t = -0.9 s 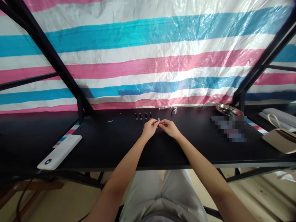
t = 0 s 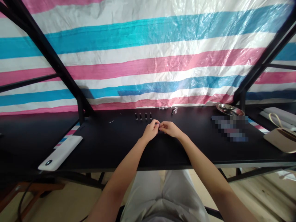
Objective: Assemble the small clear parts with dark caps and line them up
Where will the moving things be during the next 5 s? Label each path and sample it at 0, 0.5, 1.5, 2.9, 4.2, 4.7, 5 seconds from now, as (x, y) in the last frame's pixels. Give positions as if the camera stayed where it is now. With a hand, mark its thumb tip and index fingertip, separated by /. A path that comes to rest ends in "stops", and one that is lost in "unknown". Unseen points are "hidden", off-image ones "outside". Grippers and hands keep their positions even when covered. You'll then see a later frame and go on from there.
small black tube: (160, 126) (172, 114) stops
left hand: (158, 125)/(160, 125) (158, 125)/(161, 124) (159, 127)/(162, 127) (159, 127)/(162, 127) (159, 126)/(161, 127) (156, 125)/(158, 122) (151, 119)/(148, 112)
right hand: (159, 129)/(160, 129) (172, 116)/(173, 116) (172, 114)/(174, 114) (177, 113)/(178, 113) (177, 117)/(178, 117) (166, 130)/(166, 129) (167, 127)/(166, 127)

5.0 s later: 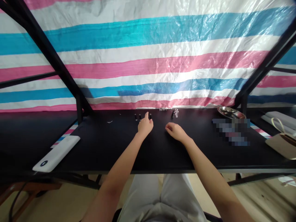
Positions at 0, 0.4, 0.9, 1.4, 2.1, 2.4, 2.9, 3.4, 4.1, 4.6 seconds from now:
small black tube: (151, 116) (151, 116) (159, 123) (159, 124) (156, 125) (156, 126) (160, 129) (173, 117) stops
small clear plastic cap: (152, 120) (156, 121) (162, 123) (163, 124) (162, 127) (166, 125) hidden hidden hidden (178, 117)
left hand: (151, 120)/(148, 113) (152, 118)/(152, 116) (158, 123)/(159, 121) (158, 124)/(159, 122) (156, 125)/(158, 124) (157, 127)/(158, 126) (160, 128)/(161, 127) (155, 124)/(156, 124) (156, 125)/(157, 125) (156, 126)/(157, 126)
right hand: (167, 129)/(166, 129) (166, 129)/(165, 127) (165, 123)/(165, 128) (165, 125)/(165, 128) (164, 129)/(163, 129) (167, 127)/(166, 125) (161, 132)/(160, 133) (174, 120)/(175, 121) (173, 118)/(174, 119) (179, 120)/(179, 121)

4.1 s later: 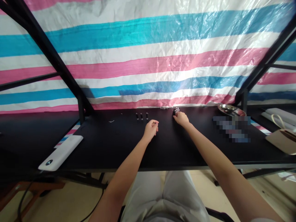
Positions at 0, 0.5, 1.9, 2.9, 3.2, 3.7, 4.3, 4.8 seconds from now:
small black tube: (147, 115) (147, 115) hidden (157, 120) stops
small clear plastic cap: (147, 118) (147, 118) hidden (160, 120) stops
left hand: (158, 124)/(159, 124) (158, 124)/(159, 124) (149, 113)/(147, 110) (156, 120)/(155, 119) stops
right hand: (174, 116)/(175, 117) (180, 118)/(180, 120) (179, 123)/(181, 124) (162, 119)/(162, 124) (163, 121)/(163, 124) (164, 122)/(163, 123) (164, 122)/(163, 121) (164, 122)/(164, 120)

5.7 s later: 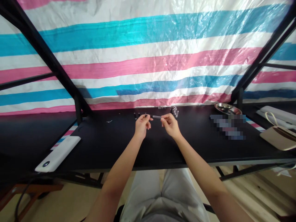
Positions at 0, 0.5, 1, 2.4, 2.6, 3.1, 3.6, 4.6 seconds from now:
small black tube: (149, 116) (145, 115) (154, 119) (171, 117) stops
small clear plastic cap: (157, 117) (191, 103) (183, 116) (180, 117) stops
left hand: (148, 115)/(148, 117) (150, 116)/(147, 116) (157, 119)/(156, 119) (173, 119)/(172, 118) (172, 119)/(172, 117) (173, 119)/(172, 118) (174, 122)/(171, 120) (141, 116)/(141, 112)
right hand: (163, 119)/(164, 118) (191, 108)/(192, 107) (193, 115)/(192, 114) (179, 118)/(179, 118) (178, 119)/(177, 118) (177, 119)/(177, 119) (177, 119)/(178, 119) (179, 122)/(181, 121)

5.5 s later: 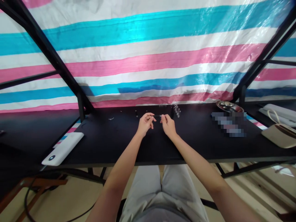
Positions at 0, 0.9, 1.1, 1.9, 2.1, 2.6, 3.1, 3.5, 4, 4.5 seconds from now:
small black tube: (155, 116) (157, 118) (156, 118) (153, 119) (153, 119) (153, 119) (154, 119) (146, 114) (159, 122) (172, 115)
small clear plastic cap: (159, 116) (161, 119) (161, 119) (157, 120) (156, 120) (156, 120) (158, 121) (155, 123) (177, 122) (179, 116)
left hand: (154, 116)/(153, 115) (156, 118)/(155, 118) (156, 119)/(156, 120) (151, 117)/(152, 124) (150, 117)/(151, 123) (152, 116)/(151, 123) (157, 118)/(155, 119) (149, 113)/(148, 116) (163, 124)/(161, 124) (174, 117)/(173, 118)
right hand: (162, 116)/(161, 120) (164, 120)/(163, 123) (164, 120)/(163, 123) (162, 122)/(159, 123) (161, 122)/(158, 121) (159, 123)/(157, 121) (159, 123)/(159, 123) (158, 127)/(158, 127) (176, 126)/(177, 126) (178, 118)/(178, 118)

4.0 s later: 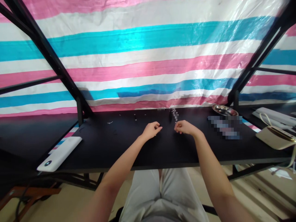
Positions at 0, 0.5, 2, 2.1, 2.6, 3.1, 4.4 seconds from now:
small black tube: (158, 126) (171, 119) stops
small clear plastic cap: (176, 126) (177, 120) stops
small black tube: (136, 117) (136, 117) (136, 117) (136, 117) (136, 117) (136, 117) (154, 123)
small clear plastic cap: (136, 120) (136, 120) (136, 120) (136, 120) (136, 120) hidden (157, 125)
left hand: (162, 128)/(160, 128) (173, 121)/(171, 122) (172, 124)/(170, 123) (172, 124)/(169, 123) (155, 122)/(154, 125) (138, 118)/(132, 116) (157, 123)/(156, 124)
right hand: (175, 130)/(176, 130) (176, 122)/(177, 122) (177, 124)/(179, 123) (177, 124)/(179, 123) (177, 125)/(180, 126) (178, 125)/(180, 127) (160, 123)/(161, 128)

